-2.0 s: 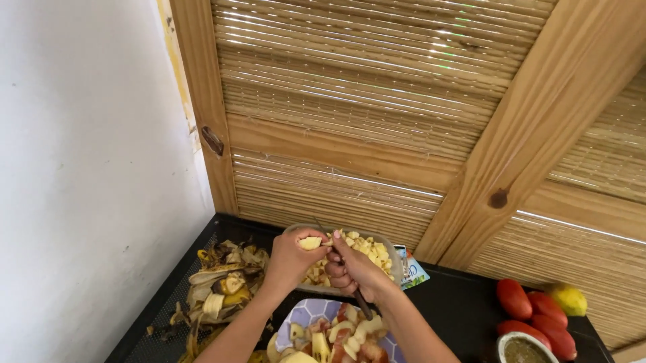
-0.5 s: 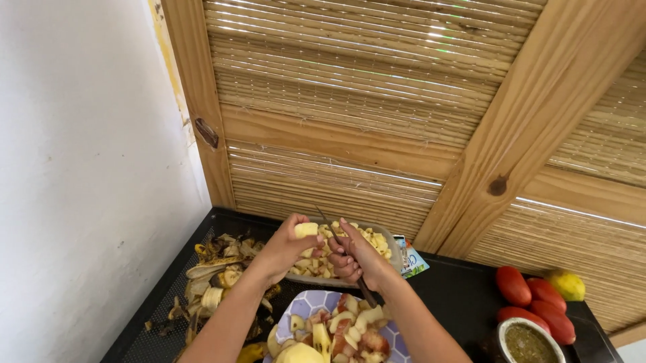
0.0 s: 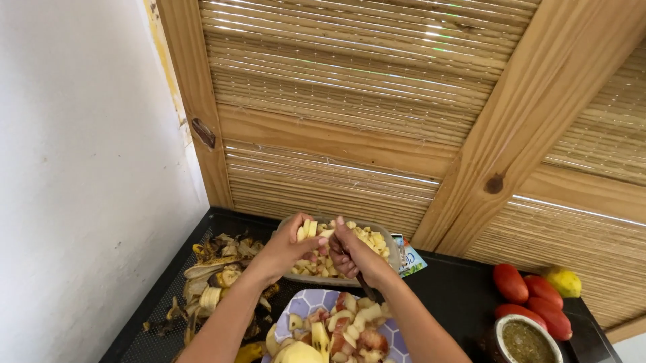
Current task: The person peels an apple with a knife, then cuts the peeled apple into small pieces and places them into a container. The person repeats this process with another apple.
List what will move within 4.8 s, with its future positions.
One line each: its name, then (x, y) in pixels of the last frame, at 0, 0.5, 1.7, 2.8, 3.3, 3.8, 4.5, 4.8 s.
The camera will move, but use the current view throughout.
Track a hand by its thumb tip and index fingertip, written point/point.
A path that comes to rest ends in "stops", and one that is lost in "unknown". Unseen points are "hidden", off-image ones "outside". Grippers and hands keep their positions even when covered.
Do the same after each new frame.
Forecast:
knife with brown handle: (349, 258) (345, 260) (337, 264) (353, 254) (345, 258) (337, 261) (337, 260) (348, 251)
small peeled apple slice: (308, 231) (305, 231) (301, 226) (303, 229) (295, 225) stops
left hand: (324, 239)/(317, 231) (320, 235)/(311, 231) (324, 236)/(306, 231) (326, 239)/(307, 234) (318, 236)/(297, 234) (316, 238)/(293, 235) (318, 236)/(293, 233) (313, 229)/(297, 231)
right hand: (338, 215)/(335, 250) (331, 222)/(337, 250) (327, 219)/(327, 252) (327, 231)/(331, 232) (331, 216)/(338, 245) (329, 217)/(330, 250) (329, 221)/(331, 252) (342, 212)/(344, 245)

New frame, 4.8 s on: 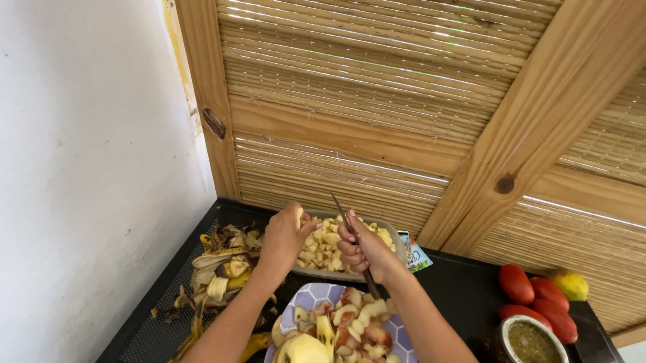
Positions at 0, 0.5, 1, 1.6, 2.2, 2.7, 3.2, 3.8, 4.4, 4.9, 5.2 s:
knife with brown handle: (355, 246) (355, 244) (352, 254) (348, 256) (344, 258) (356, 244) (350, 252) (346, 256) (363, 238) (404, 230) (405, 244)
large peeled apple: (303, 352) (303, 352) (303, 352) (303, 352) (303, 352) (303, 352) (303, 352) (303, 352) (303, 352) outside outside
small peeled apple slice: (300, 217) (324, 230) (318, 228) (309, 227) (308, 228) (316, 225) (330, 224) (329, 225) hidden hidden hidden
left hand: (321, 223)/(304, 225) (329, 232)/(338, 228) (332, 231)/(330, 222) (332, 229)/(329, 225) (333, 231)/(331, 227) (316, 235)/(317, 225) (333, 230)/(329, 223) (329, 227)/(330, 221) (318, 225)/(329, 224) outside/(319, 340) outside/(318, 333)
right hand: (350, 207)/(352, 240) (335, 218)/(343, 235) (335, 214)/(342, 243) (334, 216)/(338, 245) (334, 219)/(338, 248) (349, 210)/(353, 241) (334, 213)/(338, 239) (334, 215)/(336, 245) (361, 207)/(366, 238) (407, 203)/(405, 239) (404, 214)/(403, 251)

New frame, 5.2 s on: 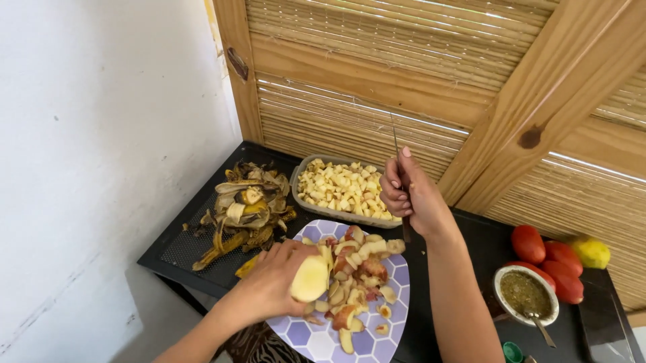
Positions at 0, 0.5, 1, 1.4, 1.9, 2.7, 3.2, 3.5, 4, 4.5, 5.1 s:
knife with brown handle: (401, 177) (392, 186) (379, 256) (373, 268) (372, 279) (355, 287) (369, 271) (381, 265) (380, 281) (368, 283) (375, 268)
large peeled apple: (305, 277) (308, 258) (316, 273) (321, 273) (330, 286) (329, 334) stops
thick peeled apple wedge: hidden hidden hidden hidden hidden (330, 266) (318, 257) (337, 272) (358, 280) (330, 256) (340, 262)
left hand: (310, 316)/(318, 256) (303, 264)/(309, 229) (344, 292)/(331, 236) (348, 292)/(329, 242) (359, 305)/(331, 247) (341, 284)/(323, 249) (325, 273)/(302, 243) (341, 277)/(347, 249) (376, 291)/(370, 251) (352, 262)/(338, 236) (355, 270)/(347, 251)
right hand: (403, 149)/(399, 185) (391, 160)/(386, 191) (336, 302)/(365, 245) (341, 310)/(372, 275) (337, 300)/(357, 269) (332, 291)/(359, 293) (348, 278)/(375, 282) (346, 306)/(379, 274) (350, 297)/(356, 270) (343, 289)/(369, 291) (357, 289)/(372, 272)

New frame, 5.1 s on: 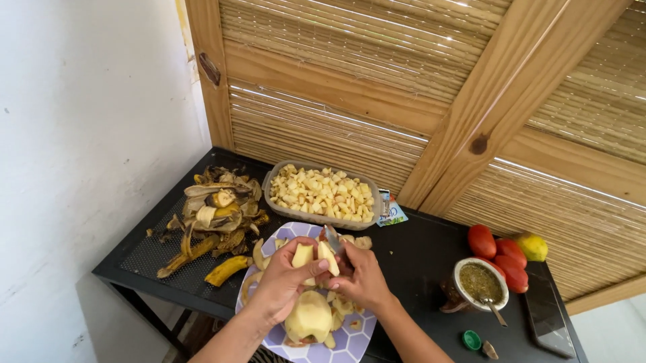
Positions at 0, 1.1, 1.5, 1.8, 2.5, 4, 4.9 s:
knife with brown handle: (347, 262) (341, 273) (366, 225) (363, 193) (359, 204) (352, 208) (354, 200)
thick peeled apple wedge: (314, 258) (312, 245) (332, 179) (341, 163) (342, 168) (337, 170) (326, 167)
left hand: (328, 265)/(320, 248) (323, 258)/(326, 250) (346, 182)/(337, 179) (354, 169)/(356, 161) (348, 174)/(353, 170) (345, 174)/(349, 173) (324, 173)/(330, 171)
right hand: (330, 282)/(344, 268) (335, 254)/(346, 280) (373, 185)/(365, 212) (369, 155)/(359, 186) (355, 162)/(354, 194) (352, 168)/(350, 196) (351, 168)/(351, 194)

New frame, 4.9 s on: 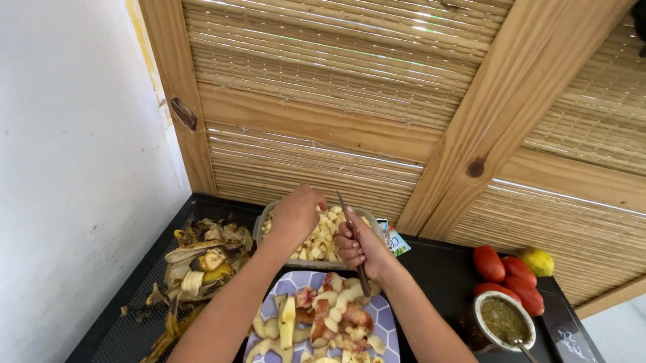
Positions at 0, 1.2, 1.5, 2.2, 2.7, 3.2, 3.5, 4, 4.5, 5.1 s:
knife with brown handle: (354, 242) (353, 246) (353, 242) (355, 242) (354, 244) (362, 221) (362, 224) (359, 232) (360, 243) (358, 239)
thick peeled apple wedge: (319, 209) (327, 205) (325, 204) (320, 208) (335, 198) (349, 207) (351, 219) (347, 212) (350, 204) (338, 199)
left hand: (317, 215)/(324, 212) (346, 217)/(344, 210) (341, 217)/(342, 211) (331, 215)/(331, 214) (337, 196)/(337, 174) (344, 224)/(346, 173) (353, 236)/(351, 183) (371, 218)/(365, 175) (365, 212)/(363, 193) (347, 212)/(340, 197)
right hand: (347, 207)/(350, 235) (354, 202)/(349, 236) (353, 205)/(352, 236) (352, 204)/(357, 238) (361, 201)/(348, 230) (339, 225)/(353, 229) (332, 235)/(353, 231) (344, 226)/(357, 245) (353, 209)/(363, 244) (367, 205)/(365, 244)

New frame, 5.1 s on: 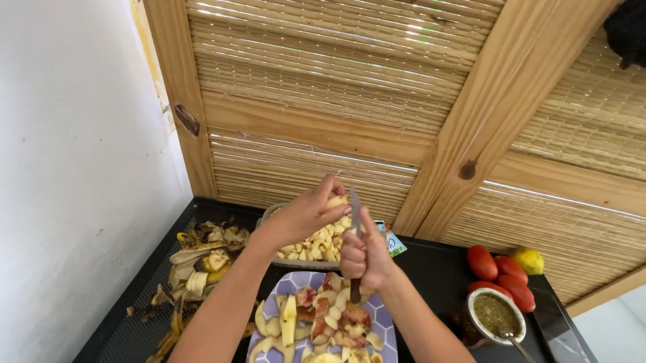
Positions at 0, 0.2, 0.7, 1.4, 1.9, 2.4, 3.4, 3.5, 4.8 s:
knife with brown handle: (356, 242) (384, 224) (355, 236) (346, 247) (347, 249) (348, 252) (361, 243) (361, 239) (368, 223)
thick peeled apple wedge: (337, 203) (324, 192) (336, 202) (327, 208) (326, 206) (326, 207) (337, 210) (338, 209) (356, 214)
left hand: (347, 215)/(340, 201) (336, 208)/(331, 190) (347, 212)/(342, 201) (343, 219)/(335, 215) (341, 222)/(335, 217) (339, 223)/(334, 217) (339, 221)/(328, 195) (338, 219)/(327, 198) (360, 228)/(364, 196)
right hand: (365, 209)/(364, 247) (394, 194)/(388, 232) (359, 203)/(351, 228) (347, 208)/(346, 239) (346, 210)/(346, 242) (345, 211)/(344, 243) (355, 204)/(351, 231) (353, 207)/(350, 229) (351, 219)/(358, 214)

